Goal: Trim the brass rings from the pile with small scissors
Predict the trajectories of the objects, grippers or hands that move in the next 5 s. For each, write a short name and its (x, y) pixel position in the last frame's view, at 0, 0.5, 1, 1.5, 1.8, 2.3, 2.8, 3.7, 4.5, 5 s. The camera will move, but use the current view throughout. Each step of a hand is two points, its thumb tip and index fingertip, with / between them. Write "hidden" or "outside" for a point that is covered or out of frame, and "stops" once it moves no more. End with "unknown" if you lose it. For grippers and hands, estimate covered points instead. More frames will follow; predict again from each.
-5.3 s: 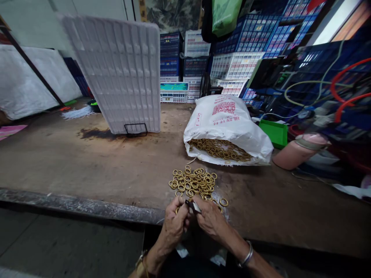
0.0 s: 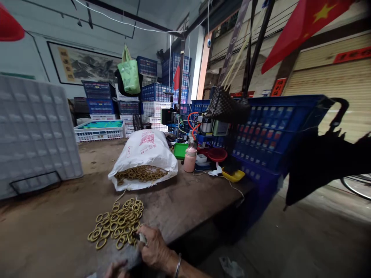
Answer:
small scissors: (142, 238) (135, 259) (136, 249) (136, 240) (138, 234) (129, 255) (145, 221) (143, 214) stops
handful of brass rings: hidden hidden hidden hidden hidden hidden (122, 261) (112, 270) hidden hidden
right hand: (144, 244)/(137, 241) (129, 265)/(128, 269) (125, 258)/(127, 260) (124, 244)/(126, 252) (129, 239)/(129, 248) (135, 258)/(127, 261) (149, 226)/(145, 228) (141, 216)/(141, 220) (138, 215)/(141, 222) (137, 214)/(138, 220)

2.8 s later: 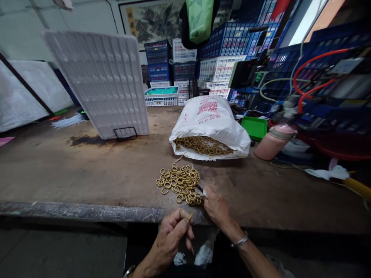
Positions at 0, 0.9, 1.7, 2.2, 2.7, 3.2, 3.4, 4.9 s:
small scissors: (203, 191) (201, 183) (205, 186) (204, 185) (207, 182) (205, 183) (204, 181) (196, 192)
handful of brass rings: (188, 220) (177, 219) hidden hidden hidden hidden hidden hidden
left hand: (187, 215)/(190, 222) (180, 205)/(181, 212) (194, 187)/(195, 191) (196, 185)/(197, 191) (196, 187)/(197, 191) (196, 185)/(195, 189) (195, 185)/(194, 191) (192, 189)/(191, 192)
right hand: (207, 197)/(202, 197) (199, 184)/(198, 188) (198, 184)/(199, 190) (198, 183)/(197, 187) (199, 182)/(200, 188) (198, 182)/(198, 187) (198, 181)/(197, 189) (202, 197)/(194, 192)

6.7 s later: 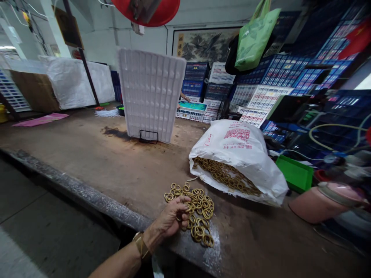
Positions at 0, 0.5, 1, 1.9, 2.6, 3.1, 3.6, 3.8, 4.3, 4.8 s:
small scissors: hidden hidden (261, 272) (211, 225) (202, 229) (209, 236) (216, 243) (215, 240) (209, 235) (201, 242)
handful of brass rings: (180, 215) (179, 216) (179, 220) (184, 233) hidden hidden hidden hidden hidden hidden
left hand: (188, 208)/(187, 200) (187, 210)/(184, 202) (185, 215)/(183, 207) (193, 217)/(192, 220) unknown

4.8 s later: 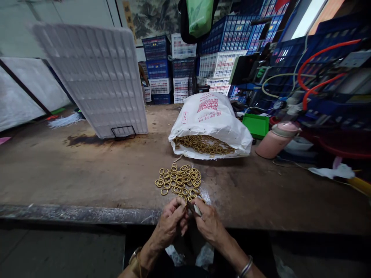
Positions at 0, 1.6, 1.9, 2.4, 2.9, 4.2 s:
small scissors: (195, 208) (202, 192) (199, 200) (199, 198) (199, 197) (196, 196)
left hand: (184, 205)/(185, 208) (184, 199)/(183, 203) (186, 197)/(186, 202) (190, 201)/(189, 209) (190, 200)/(189, 206) (184, 202)/(184, 208)
right hand: (196, 211)/(190, 212) (198, 191)/(195, 193) (189, 198)/(191, 206) (190, 196)/(192, 202) (189, 196)/(190, 202) (187, 196)/(189, 203)

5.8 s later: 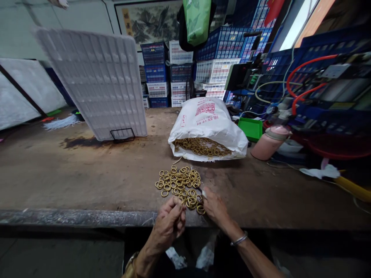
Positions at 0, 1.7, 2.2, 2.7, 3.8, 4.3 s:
small scissors: (202, 192) hidden hidden hidden (203, 192) (192, 186)
handful of brass rings: hidden hidden hidden hidden (186, 218) (174, 215)

